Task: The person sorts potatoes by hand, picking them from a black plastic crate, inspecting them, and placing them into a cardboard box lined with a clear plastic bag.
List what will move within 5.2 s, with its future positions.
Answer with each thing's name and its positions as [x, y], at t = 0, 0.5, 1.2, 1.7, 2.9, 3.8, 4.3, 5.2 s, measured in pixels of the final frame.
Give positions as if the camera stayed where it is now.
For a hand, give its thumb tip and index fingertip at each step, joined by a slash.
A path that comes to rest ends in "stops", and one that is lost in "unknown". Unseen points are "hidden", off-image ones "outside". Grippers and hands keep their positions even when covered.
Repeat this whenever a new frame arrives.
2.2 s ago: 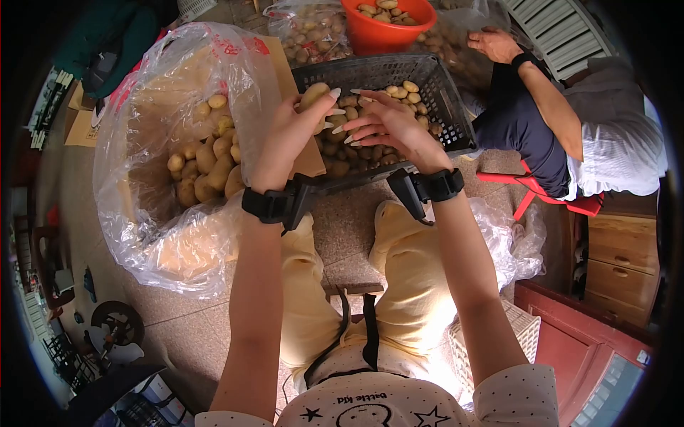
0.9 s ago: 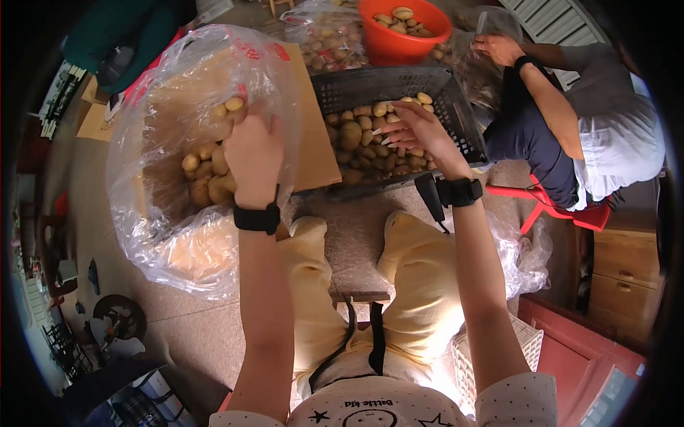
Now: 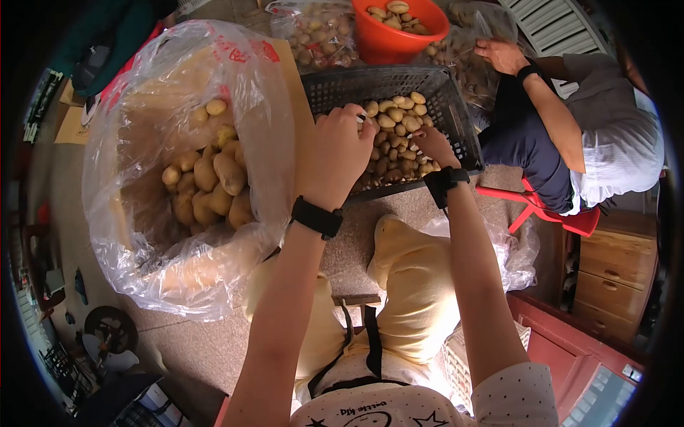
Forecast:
large brown potato: hidden hidden hidden hidden [376, 134] [376, 154] [377, 158] [379, 165]
left hand: [366, 123]/[359, 115] [361, 103]/[353, 97] [359, 104]/[351, 99] [355, 103]/[348, 97] [353, 109]/[347, 101] [358, 131]/[347, 128] [360, 133]/[350, 130] [360, 138]/[353, 136]
right hand: [413, 136]/[417, 134] [401, 148]/[406, 144] [382, 173]/[386, 167] [376, 165]/[380, 159] [378, 119]/[370, 123] [376, 129]/[355, 143] [379, 135]/[362, 153] [377, 139]/[362, 153]

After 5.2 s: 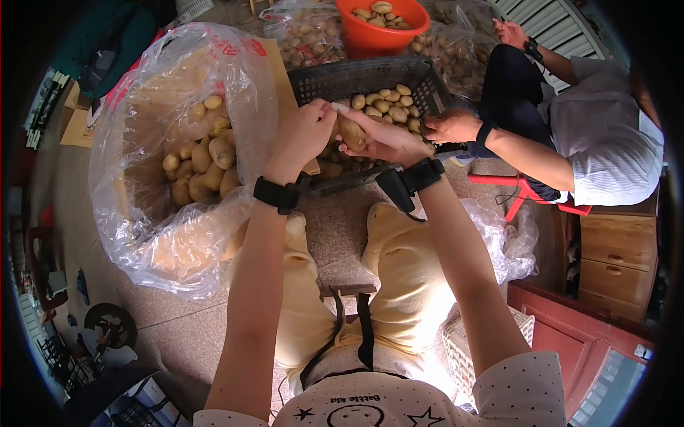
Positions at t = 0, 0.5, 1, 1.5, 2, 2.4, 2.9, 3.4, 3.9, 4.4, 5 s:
large brown potato: [352, 132] [353, 129] [347, 136] [349, 128] [347, 129] [342, 124] [332, 123] [333, 127] [334, 133] [313, 132] [248, 119]
left hand: [331, 107]/[328, 110] [324, 106]/[320, 107] [323, 102]/[319, 109] [338, 101]/[333, 124] [363, 121]/[346, 111] [359, 117]/[342, 111] [350, 107]/[335, 117] [351, 95]/[348, 116] [349, 97]/[353, 120] [325, 98]/[326, 114] [208, 140]/[192, 143]
right hand: [346, 108]/[337, 124] [348, 112]/[339, 118] [346, 109]/[335, 122] [354, 97]/[344, 113] [357, 103]/[343, 108] [358, 102]/[343, 107] [367, 100]/[352, 108] [368, 99]/[352, 109] [367, 98]/[351, 106] [367, 97]/[350, 108] [367, 95]/[346, 107]

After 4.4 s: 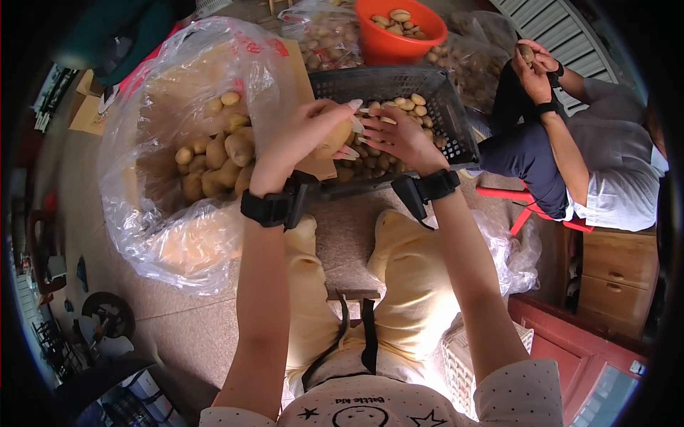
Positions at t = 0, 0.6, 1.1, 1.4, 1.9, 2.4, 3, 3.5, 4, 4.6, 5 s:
large brown potato: [332, 137] [267, 119] [227, 111] stops
large lumpy tan potato: hidden hidden hidden hidden hidden hidden hidden [372, 109] [370, 117] [363, 130] [360, 142]
left hand: [354, 105]/[352, 120] [227, 136]/[209, 137] [247, 132]/[233, 142] [248, 123]/[237, 135] [259, 81]/[247, 70] [296, 59]/[288, 51] [299, 56]/[290, 48] [304, 62]/[299, 51] [357, 98]/[354, 102] [363, 117]/[349, 122] [353, 115]/[338, 121]
right hand: [389, 106]/[371, 115] [389, 104]/[367, 114] [403, 107]/[386, 112] [419, 116]/[407, 122] [392, 132]/[395, 131] [371, 138]/[378, 127] [371, 134]/[373, 133] [374, 106]/[378, 107] [385, 117]/[367, 116] [347, 143]/[351, 137] [347, 140]/[352, 141]

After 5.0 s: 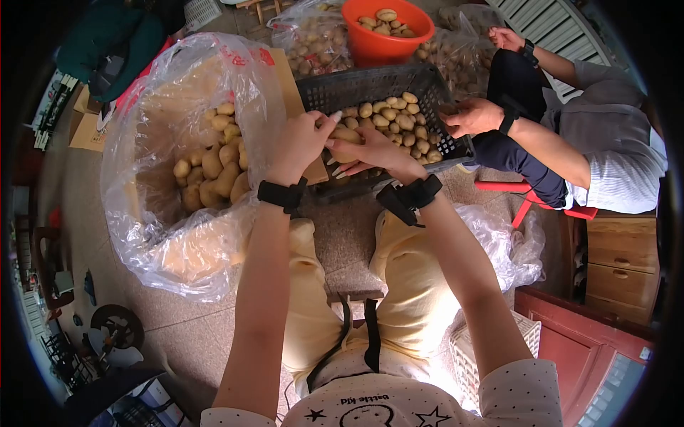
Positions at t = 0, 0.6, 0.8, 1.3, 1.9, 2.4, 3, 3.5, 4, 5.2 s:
large lumpy tan potato: [345, 144] [355, 134] [357, 133] [359, 131] [361, 120] [358, 116] [350, 114] [354, 104] [356, 102] [336, 107]
left hand: [337, 118]/[325, 126] [327, 97]/[336, 113] [328, 95]/[338, 111] [329, 99]/[337, 113] [320, 93]/[335, 110] [305, 89]/[329, 104] [320, 92]/[331, 109] [326, 95]/[333, 103] [341, 100]/[345, 113] [347, 106]/[341, 110]
right hand: [332, 143]/[339, 144] [350, 126]/[341, 133] [350, 124]/[346, 131] [349, 126]/[350, 126] [354, 128]/[358, 119] [357, 115]/[358, 116] [361, 110]/[348, 120] [375, 96]/[345, 109] [381, 94]/[351, 94] [372, 101]/[372, 101]

